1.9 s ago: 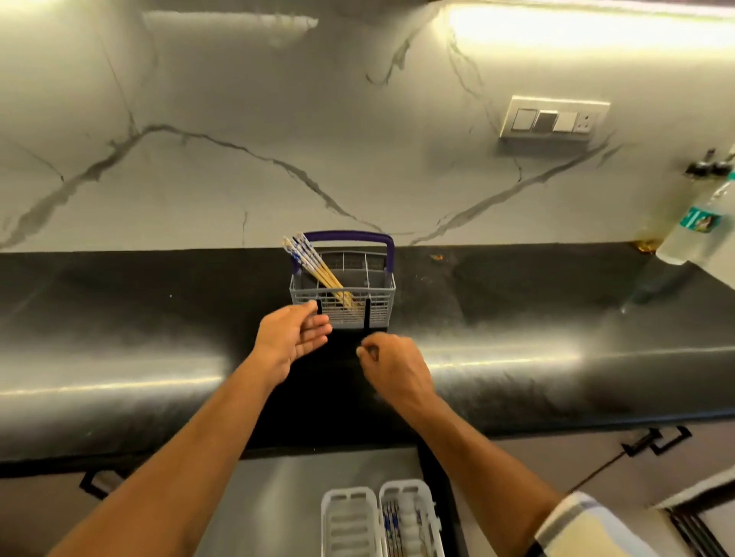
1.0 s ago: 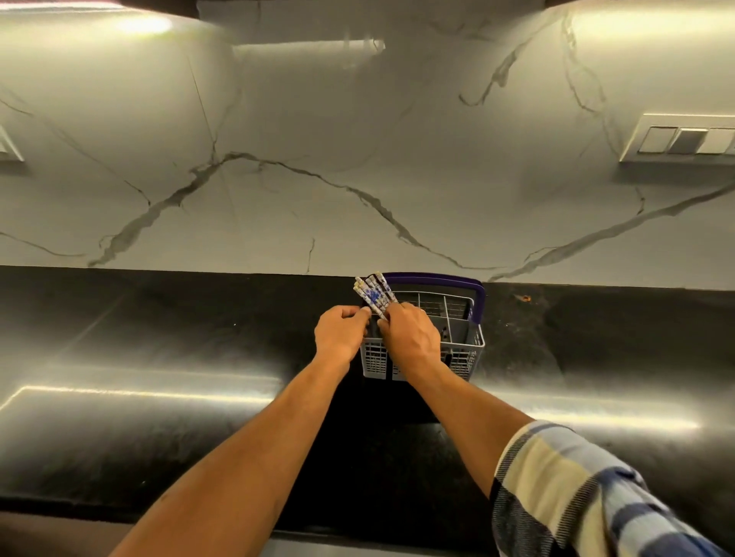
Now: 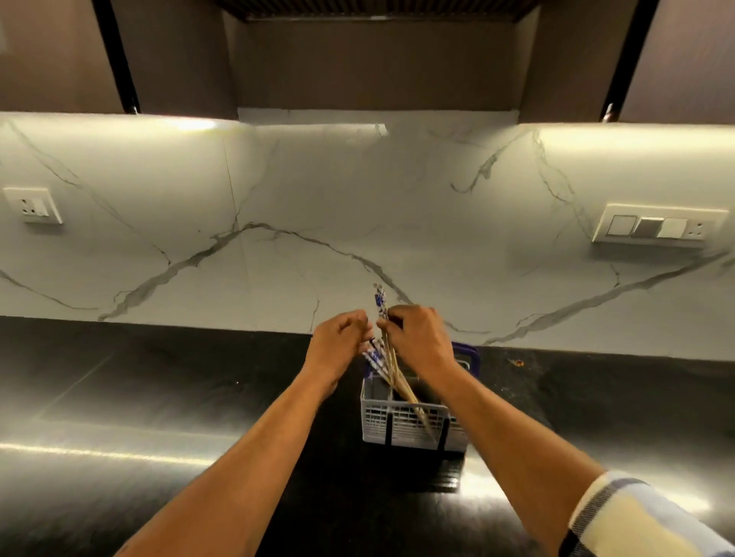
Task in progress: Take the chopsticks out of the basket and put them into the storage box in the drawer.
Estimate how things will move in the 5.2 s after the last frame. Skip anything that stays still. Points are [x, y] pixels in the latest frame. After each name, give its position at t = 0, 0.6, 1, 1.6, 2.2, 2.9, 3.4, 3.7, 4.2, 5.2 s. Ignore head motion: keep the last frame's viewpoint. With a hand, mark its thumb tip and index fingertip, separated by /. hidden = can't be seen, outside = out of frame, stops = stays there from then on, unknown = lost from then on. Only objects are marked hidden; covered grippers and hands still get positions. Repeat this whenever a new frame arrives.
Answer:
pair of wooden chopsticks with blue-white tops: [390, 356] [441, 264] [493, 285] outside outside outside outside outside outside hidden
left hand: [365, 315]/[374, 317] [454, 182]/[461, 134] [499, 181]/[500, 140] [519, 547]/[511, 498] outside outside outside outside outside [388, 543]/[393, 537]
right hand: [383, 320]/[384, 331] [441, 231]/[438, 238] [490, 263]/[481, 265] outside outside outside outside outside outside outside

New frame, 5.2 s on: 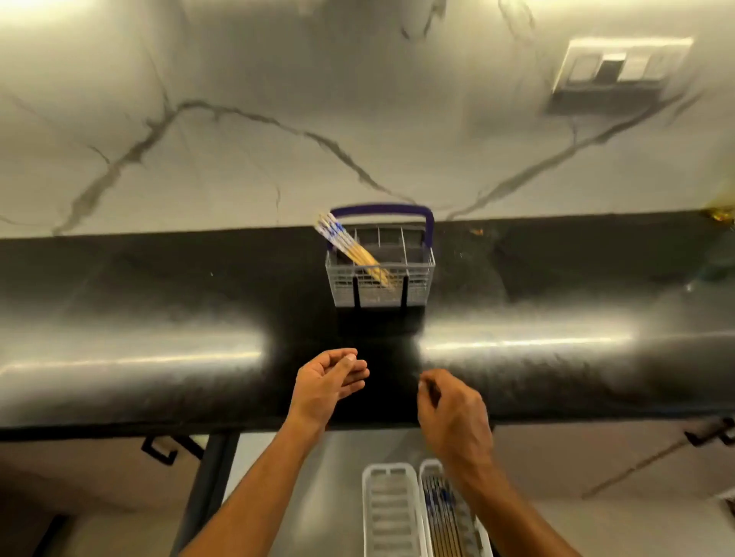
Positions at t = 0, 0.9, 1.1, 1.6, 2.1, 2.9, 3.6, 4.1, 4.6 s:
pair of wooden chopsticks with blue-white tops: hidden hidden hidden [327, 228] [285, 125] [303, 165] [359, 507] [374, 553] outside
left hand: [350, 357]/[355, 354] [328, 228]/[331, 233] [329, 226]/[334, 236] [307, 210]/[312, 218] [267, 87]/[275, 98] [303, 85]/[306, 38] [368, 428]/[376, 405] [369, 468]/[365, 444] [340, 456]/[338, 445]
right hand: [422, 384]/[418, 382] [334, 235]/[338, 240] [334, 234]/[338, 240] [323, 230]/[328, 232] [334, 176]/[336, 166] [325, 200]/[320, 207] [373, 501]/[368, 510] [382, 555]/outside [381, 545]/[374, 548]

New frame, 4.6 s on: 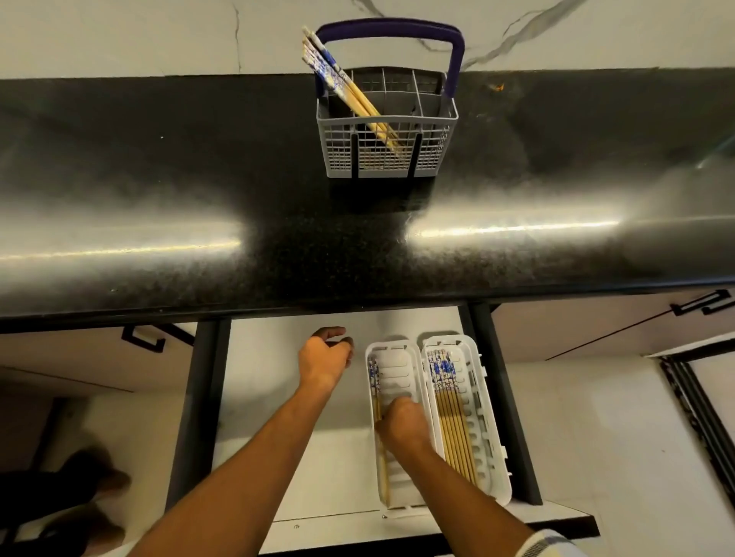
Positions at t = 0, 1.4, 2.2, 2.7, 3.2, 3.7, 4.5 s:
pair of wooden chopsticks with blue-white tops: hidden [355, 94] outside outside outside [395, 268] [388, 427]
left hand: [346, 344]/[343, 334] [313, 51]/[313, 65] outside unknown
right hand: [388, 417]/[382, 419] [341, 95]/[342, 105] outside outside outside [396, 294]/[390, 299] [394, 434]/[390, 433]

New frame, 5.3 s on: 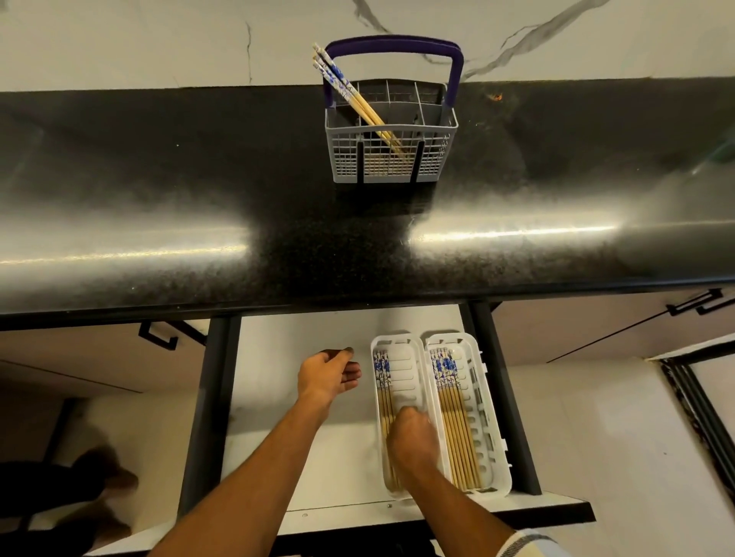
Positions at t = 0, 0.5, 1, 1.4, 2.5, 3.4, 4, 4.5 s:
pair of wooden chopsticks with blue-white tops: hidden hidden hidden [363, 106] outside outside [426, 16] [406, 413]
left hand: [349, 351]/[352, 360] [352, 142]/[362, 156] [333, 70]/[330, 86] [323, 53]/[331, 77] unknown
right hand: [399, 423]/[396, 421] [372, 202]/[372, 215] [367, 94]/[364, 112] [369, 120]/[364, 136] outside outside [413, 72]/[406, 78] [400, 416]/[399, 416]

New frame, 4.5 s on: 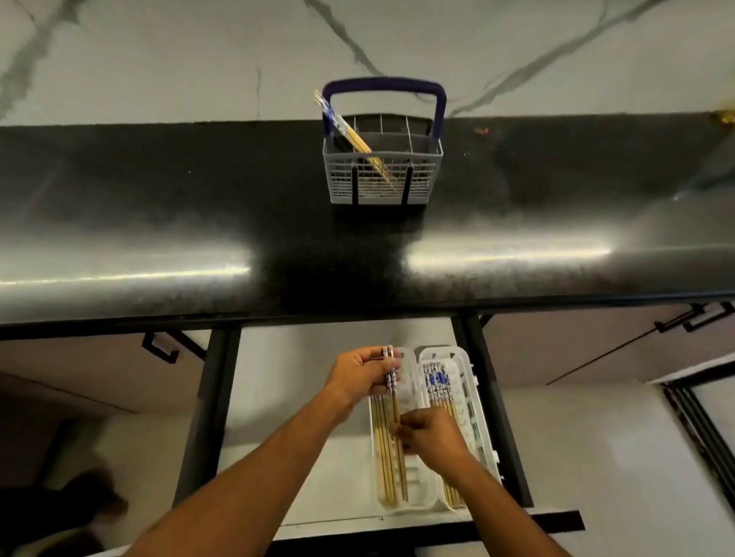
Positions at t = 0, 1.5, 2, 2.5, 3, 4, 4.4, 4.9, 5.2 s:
pair of wooden chopsticks with blue-white tops: hidden hidden hidden hidden hidden [355, 130] outside outside outside
left hand: [394, 364]/[396, 357] [330, 375]/[333, 373] [335, 371]/[338, 369] [337, 373]/[340, 373] [324, 175]/[332, 174] [321, 92]/[326, 95] outside outside outside
right hand: [392, 429]/[391, 428] [398, 424]/[401, 420] [395, 421]/[395, 419] [395, 421]/[392, 418] [389, 214]/[390, 208] [397, 142]/[394, 141] [393, 35]/[393, 22] outside outside

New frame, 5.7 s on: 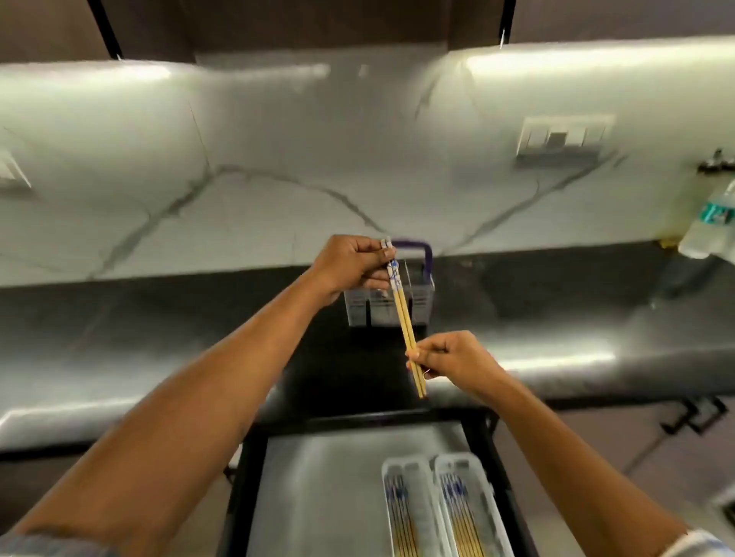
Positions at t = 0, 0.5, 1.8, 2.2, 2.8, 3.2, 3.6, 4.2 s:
pair of wooden chopsticks with blue-white tops: [405, 319] [431, 545] outside stops
left hand: [394, 270]/[397, 274] [413, 474]/[415, 477] [400, 547]/[389, 540] stops
right hand: [413, 367]/[410, 373] [427, 529]/[421, 534] [421, 539]/[424, 538] [420, 539]/[423, 538] [419, 541]/[418, 533] [417, 545]/[417, 537] [412, 545]/[415, 535] [413, 544]/[417, 527]

